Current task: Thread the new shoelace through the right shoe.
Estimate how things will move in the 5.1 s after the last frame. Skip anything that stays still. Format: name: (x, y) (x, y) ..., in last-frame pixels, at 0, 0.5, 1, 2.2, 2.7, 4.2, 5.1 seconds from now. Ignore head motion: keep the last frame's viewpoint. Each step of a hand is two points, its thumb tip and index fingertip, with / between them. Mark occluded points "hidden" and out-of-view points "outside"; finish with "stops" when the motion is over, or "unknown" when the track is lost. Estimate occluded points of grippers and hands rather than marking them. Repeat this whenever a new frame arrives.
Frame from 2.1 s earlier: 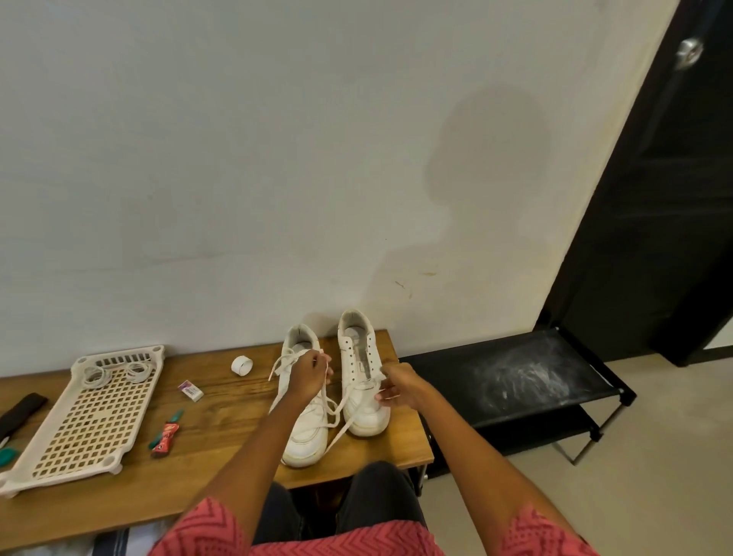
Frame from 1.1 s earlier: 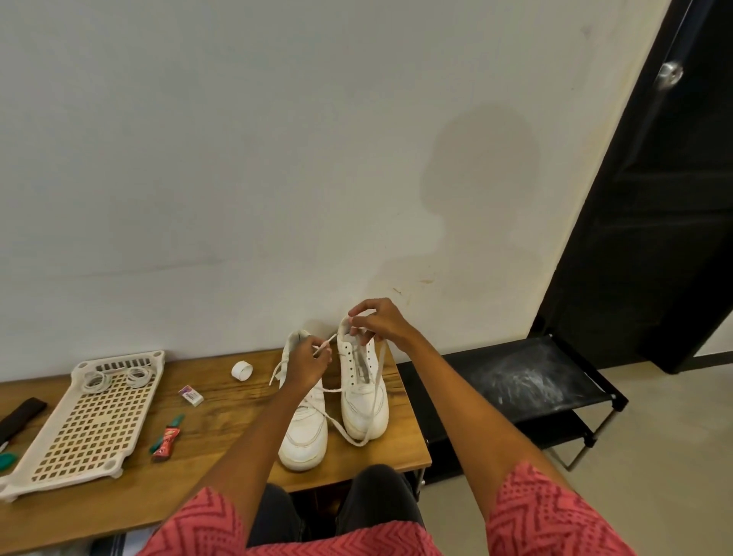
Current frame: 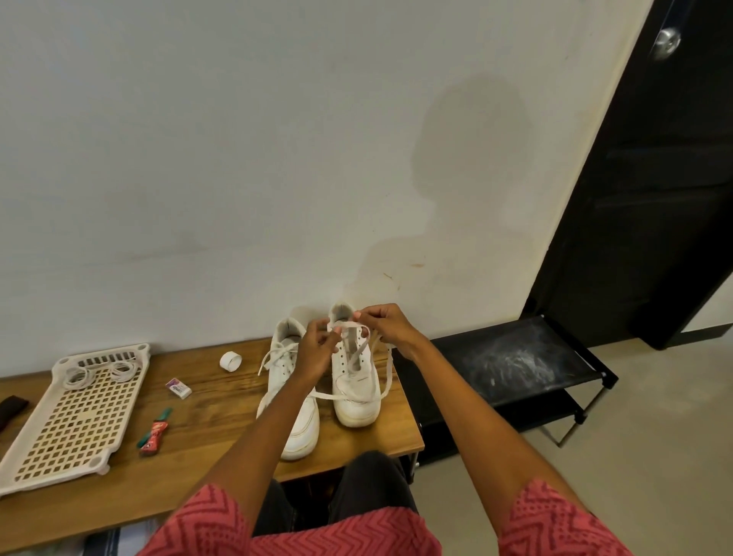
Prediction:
white shoelace: (353, 398) (365, 394) (374, 394) (368, 408) (362, 407) (352, 394) (323, 370)
left hand: (337, 336)/(333, 330) (351, 446)/(344, 443) (337, 358)/(329, 365) (335, 372)/(332, 371) (333, 373)/(333, 371) (323, 366)/(322, 367) (201, 315)/(197, 311)
right hand: (356, 316)/(352, 322) (367, 340)/(366, 347) (359, 354)/(354, 355) (352, 329)/(352, 327) (345, 363)/(345, 366) (342, 384)/(343, 365) (335, 400)/(368, 353)

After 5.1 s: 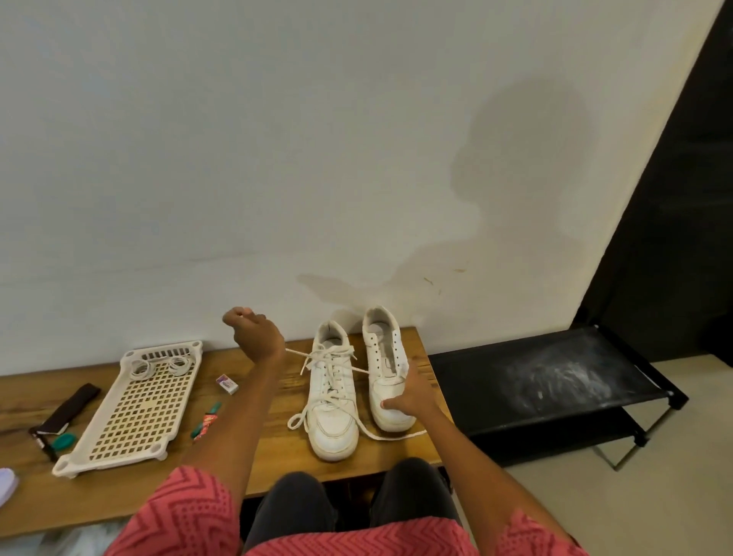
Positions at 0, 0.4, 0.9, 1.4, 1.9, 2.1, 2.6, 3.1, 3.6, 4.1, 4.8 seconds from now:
white shoelace: (364, 373) (380, 384) (387, 378) (367, 376) (363, 373) (356, 369) (359, 337) (357, 331) (377, 402) (385, 406) (393, 377)
left hand: (251, 315)/(248, 311) (369, 366)/(371, 363) (362, 372)/(360, 373) (311, 373)/(305, 370) (272, 349)/(271, 349) (270, 344)/(289, 334) (305, 303)/(313, 316) (341, 264)/(359, 276) (331, 393)/(341, 386) (386, 356)/(382, 358) (379, 368)/(379, 361)
right hand: (375, 403)/(408, 358) (380, 400)/(399, 347) (379, 384)/(410, 363) (380, 385)/(412, 366) (337, 409)/(347, 399) (340, 406)/(344, 407) (347, 266)/(351, 266) (372, 291)/(358, 281) (397, 372)/(399, 382) (381, 369)/(387, 370) (343, 394)/(351, 403)

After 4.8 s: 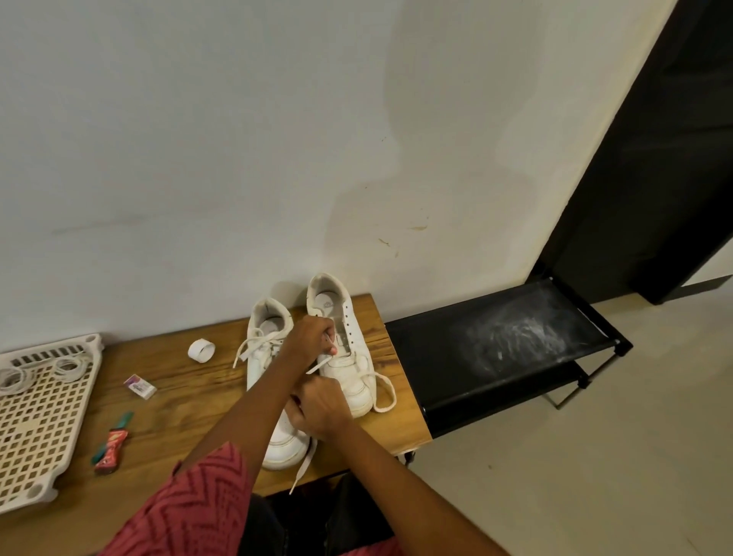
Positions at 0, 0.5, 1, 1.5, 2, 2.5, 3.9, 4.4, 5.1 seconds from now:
white shoelace: (347, 362) (354, 366) (330, 399) (328, 395) (326, 394) (331, 389) (335, 380) (314, 379) (375, 295)
left hand: (331, 351)/(330, 343) (326, 349)/(333, 341) (329, 356)/(335, 340) (327, 349)/(336, 336) (323, 356)/(332, 334) (321, 369)/(311, 357) (329, 420)/(328, 419) (315, 376)/(310, 382) (241, 151)/(251, 171)
right hand: (287, 392)/(299, 400) (308, 371)/(317, 388) (334, 359)/(343, 354) (329, 360)/(339, 352) (327, 362)/(340, 351) (345, 345)/(346, 348) (346, 374)/(337, 364) (353, 339)/(350, 337) (310, 83)/(297, 62)

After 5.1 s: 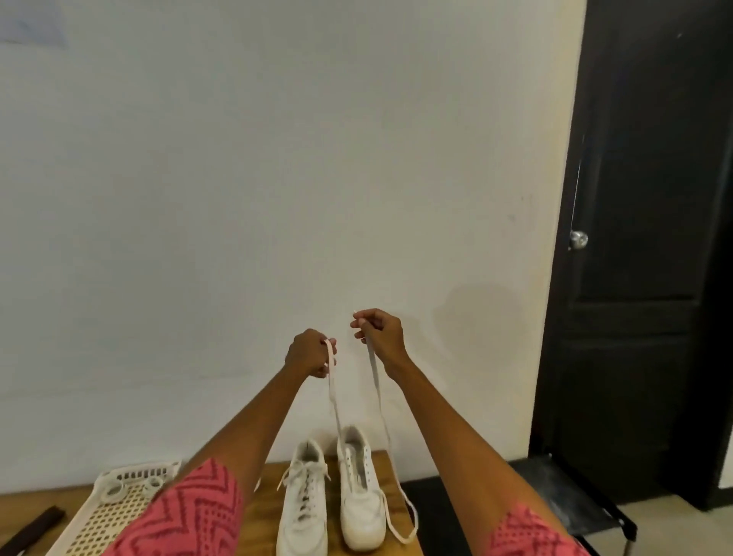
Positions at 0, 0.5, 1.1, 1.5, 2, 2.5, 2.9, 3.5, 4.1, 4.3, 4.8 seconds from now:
white shoelace: (379, 407) (353, 363) (352, 346) (361, 341) (389, 476) (351, 492) (352, 504) (379, 531) (342, 489) (341, 488) (356, 496)
white sneaker with empty eyelets: (361, 493) (361, 493) (361, 493) (361, 493) (361, 493) (361, 493) (358, 473) (356, 469) (356, 468) stops
left hand: (329, 340)/(331, 347) (316, 270)/(320, 276) (337, 268)/(344, 275) (342, 268)/(350, 278) (326, 341)/(327, 348) (345, 483)/(337, 486) (346, 491)/(343, 495) (344, 490)/(335, 479) (311, 470)/(303, 468) (313, 481)/(306, 472) (355, 485)/(348, 482)
right hand: (358, 320)/(355, 313) (347, 254)/(345, 250) (354, 206)/(354, 201) (351, 191)/(350, 187) (368, 369)/(360, 376) (350, 475)/(354, 484) (351, 483)/(355, 487) (351, 482)/(355, 488) (350, 482)/(357, 481) (353, 484)/(360, 487) (355, 485)/(361, 485)

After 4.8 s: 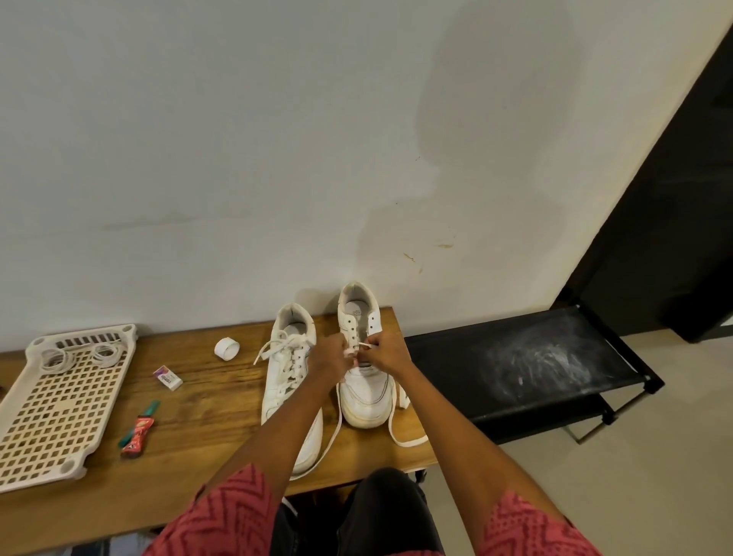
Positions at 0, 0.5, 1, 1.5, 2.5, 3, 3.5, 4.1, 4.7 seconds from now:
white shoelace: (357, 370) (347, 372) (340, 382) (340, 376) (395, 320) (392, 250) (398, 173) (384, 187) (370, 198)
white sneaker with empty eyelets: (363, 358) (363, 360) (363, 395) stops
left hand: (356, 359)/(346, 354) (325, 358)/(320, 357) (344, 421)/(331, 395) (362, 426)/(340, 404) (344, 213)/(349, 224) outside outside outside outside
right hand: (356, 358)/(363, 358) (353, 356)/(362, 352) (357, 358)/(361, 360) (368, 371)/(365, 361) (335, 197)/(340, 204) outside outside outside (399, 190)/(385, 159)

